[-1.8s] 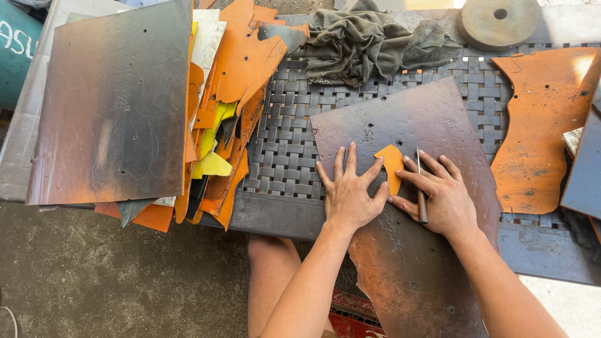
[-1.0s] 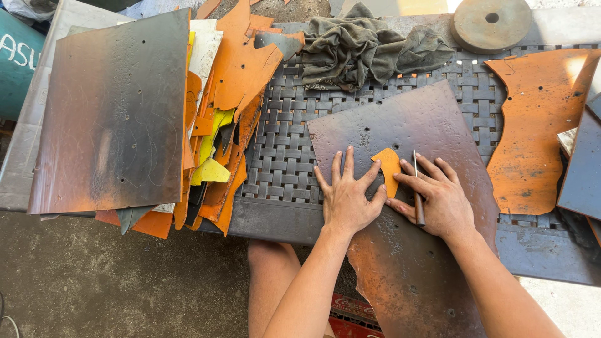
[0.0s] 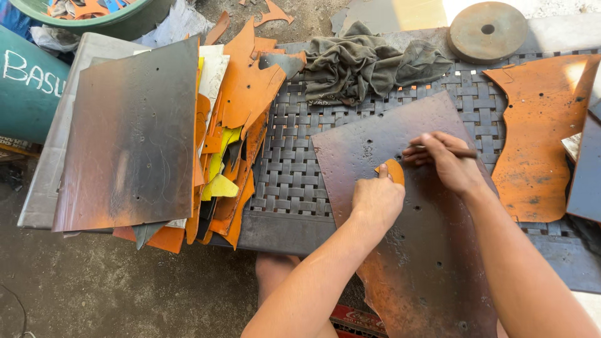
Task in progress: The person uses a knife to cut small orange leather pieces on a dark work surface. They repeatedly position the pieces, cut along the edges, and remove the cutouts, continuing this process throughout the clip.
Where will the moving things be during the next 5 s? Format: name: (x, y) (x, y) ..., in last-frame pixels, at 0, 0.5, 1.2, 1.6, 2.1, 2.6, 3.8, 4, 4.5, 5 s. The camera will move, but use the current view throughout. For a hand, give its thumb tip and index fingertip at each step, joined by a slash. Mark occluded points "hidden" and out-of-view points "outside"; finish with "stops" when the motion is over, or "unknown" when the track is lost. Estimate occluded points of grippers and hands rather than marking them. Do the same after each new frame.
small curved orange template piece: (394, 172) (394, 171) (393, 167) (393, 174) (393, 181) (393, 188) (392, 201) (393, 191) (392, 194) (395, 189)
wooden-handled pointed knife tool: (445, 152) (435, 138) (438, 241) (395, 251) (466, 240) (394, 153) (375, 180) (392, 142) (369, 154) (393, 131)
left hand: (390, 194)/(388, 194) (385, 201)/(383, 194) (388, 191)/(386, 192) (398, 181)/(403, 181) (402, 189)/(405, 185) (415, 202)/(411, 210) (417, 203)/(406, 201) (417, 204)/(403, 201) (416, 207)/(402, 196) (404, 202)/(395, 181)
right hand: (427, 136)/(413, 144) (413, 135)/(407, 148) (416, 214)/(410, 223) (380, 229)/(386, 222) (443, 203)/(442, 210) (369, 165)/(382, 177) (360, 181)/(363, 178) (365, 150)/(384, 157) (347, 159)/(364, 160) (375, 134)/(383, 150)

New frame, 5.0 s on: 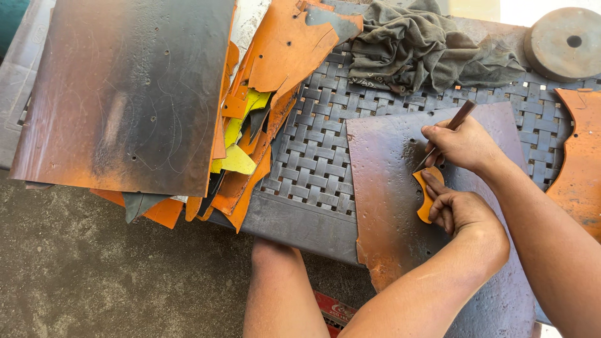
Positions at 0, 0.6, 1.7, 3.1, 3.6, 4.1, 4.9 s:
small curved orange template piece: (428, 194) (431, 177) (384, 235) (437, 178) (436, 176) (434, 177) (431, 176)
wooden-handled pointed knife tool: (448, 130) (577, 159) (523, 242) (462, 210) stops
large dark brown sheet with holes and a ragged edge: (440, 233) (440, 233) (437, 244) (414, 230) stops
left hand: (437, 211)/(429, 184) (444, 222)/(435, 212) (367, 213)/(376, 203) (424, 186)/(431, 163) (422, 185)/(428, 164) (411, 184)/(428, 163) (398, 183)/(427, 162)
right hand: (425, 129)/(430, 149) (545, 134)/(530, 150) (506, 227)/(521, 219) (433, 207)/(444, 180) (434, 206)/(441, 180) (435, 206)/(441, 179) (429, 206)/(438, 182)

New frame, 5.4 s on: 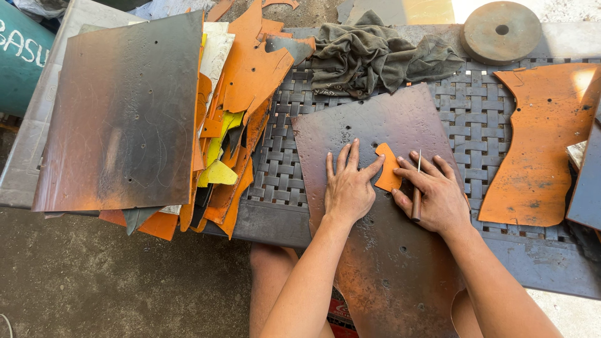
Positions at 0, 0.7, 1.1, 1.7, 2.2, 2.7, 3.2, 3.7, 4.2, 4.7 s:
small curved orange template piece: (388, 167) (387, 169) (388, 167) (389, 167) (393, 163) (394, 163) (393, 163) (395, 167) (399, 185) (393, 184)
wooden-handled pointed knife tool: (417, 192) (417, 193) (416, 192) (415, 193) (440, 143) (436, 143) (434, 171) (444, 222) (418, 221) (451, 227)
left hand: (363, 178)/(384, 157) (363, 178)/(383, 158) (377, 176)/(382, 156) (382, 179)/(382, 157) (381, 181)/(382, 169) (380, 183)/(382, 170) (378, 180)/(383, 162) (383, 178)/(384, 173) (386, 180)/(388, 173) (393, 174)/(394, 174)
right hand: (394, 193)/(397, 171) (394, 195)/(396, 173) (394, 194)/(397, 172) (393, 194)/(397, 173) (426, 126)/(408, 138) (415, 131)/(402, 143) (412, 157)/(412, 170) (426, 198)/(410, 201) (396, 195)/(391, 203) (433, 194)/(436, 208)

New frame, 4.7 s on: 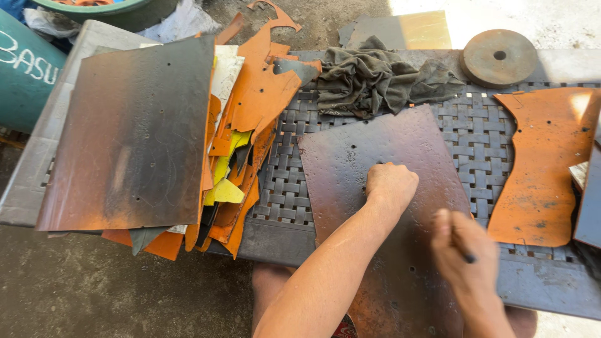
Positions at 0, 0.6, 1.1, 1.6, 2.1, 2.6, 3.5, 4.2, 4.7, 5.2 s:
small curved orange template piece: (398, 202) (391, 201) (391, 199) (395, 202) (397, 196) (395, 193) (357, 245) (371, 223) (416, 186) (417, 183)
wooden-handled pointed knife tool: (459, 247) (394, 160) (395, 162) (370, 164) (391, 136) (409, 125) (454, 246) (447, 245) (442, 219) (442, 216)
left hand: (398, 192)/(399, 192) (422, 213)/(411, 212) (419, 212)/(409, 211) (416, 209)/(408, 209) (408, 208)/(405, 208) (412, 209)/(409, 208) (353, 266)/(350, 232) (380, 237)/(351, 208) (422, 202)/(416, 181) (416, 197)/(413, 182)
right hand: (440, 213)/(443, 227) (372, 166)/(383, 183) (373, 170)/(383, 185) (361, 177)/(378, 176) (369, 140)/(383, 159) (389, 129)/(398, 146) (438, 233)/(448, 223) (431, 233)/(438, 217) (420, 219)/(426, 189) (420, 216)/(426, 187)

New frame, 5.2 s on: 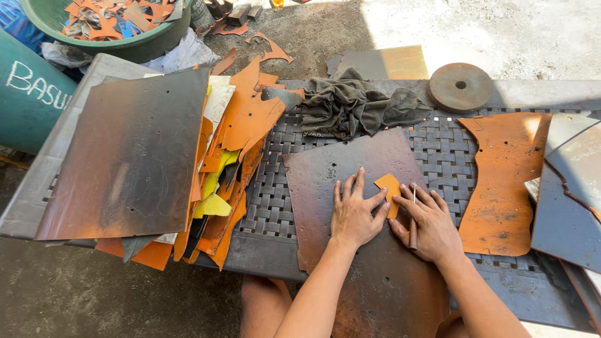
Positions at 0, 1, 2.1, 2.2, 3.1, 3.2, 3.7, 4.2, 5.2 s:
small curved orange template piece: (390, 192) (388, 192) (390, 192) (390, 192) (392, 189) (393, 191) (394, 188) (394, 191) (379, 182)
wooden-handled pointed knife tool: (413, 222) (413, 222) (414, 218) (414, 218) (449, 187) (447, 166) (426, 150) (436, 180) (405, 253)
left hand: (389, 204)/(387, 191) (381, 202)/(382, 190) (372, 202)/(381, 190) (372, 201)/(381, 189) (384, 209)/(386, 193) (386, 205)/(387, 193) (383, 205)/(389, 192) (386, 203)/(387, 190) (400, 197)/(402, 198)
right hand: (393, 221)/(399, 196) (393, 221)/(397, 195) (394, 220)/(397, 193) (394, 220)/(398, 194) (421, 172)/(410, 178) (429, 151)/(413, 165) (406, 146)/(401, 163) (413, 166)/(408, 180) (392, 235)/(393, 224)

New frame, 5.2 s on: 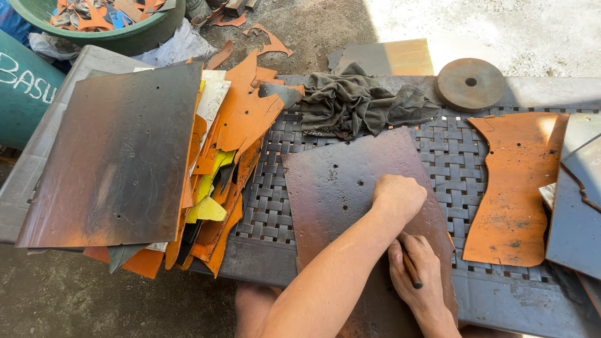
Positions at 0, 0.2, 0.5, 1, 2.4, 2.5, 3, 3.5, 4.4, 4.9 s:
small curved orange template piece: (381, 187) (378, 185) (379, 182) (392, 205) (397, 201) (397, 200) (395, 200) (385, 214) (365, 264) (410, 213)
wooden-handled pointed knife tool: (408, 264) (408, 264) (459, 252) (405, 170) (400, 149) (400, 149) (399, 151) (461, 219) (448, 265) (431, 240)
large dark brown sheet with holes and a ragged edge: (370, 238) (370, 238) (370, 238) (370, 238) (370, 238) (370, 238) (370, 238) (370, 238) (373, 248) (363, 251)
left hand: (404, 203)/(405, 204) (406, 204)/(408, 202) (408, 207)/(409, 203) (418, 225)/(408, 213) (415, 221)/(403, 216) (415, 221)/(404, 218) (418, 221)/(406, 215) (402, 255)/(397, 255) (348, 268)/(338, 248) (407, 229)/(399, 195)
right hand: (395, 244)/(396, 232) (393, 244)/(394, 238) (437, 227)/(431, 222) (382, 176)/(388, 191) (381, 150)/(387, 167) (380, 150)/(386, 166) (376, 152)/(384, 170) (438, 202)/(442, 197) (439, 244)/(437, 236) (413, 231)/(420, 210)

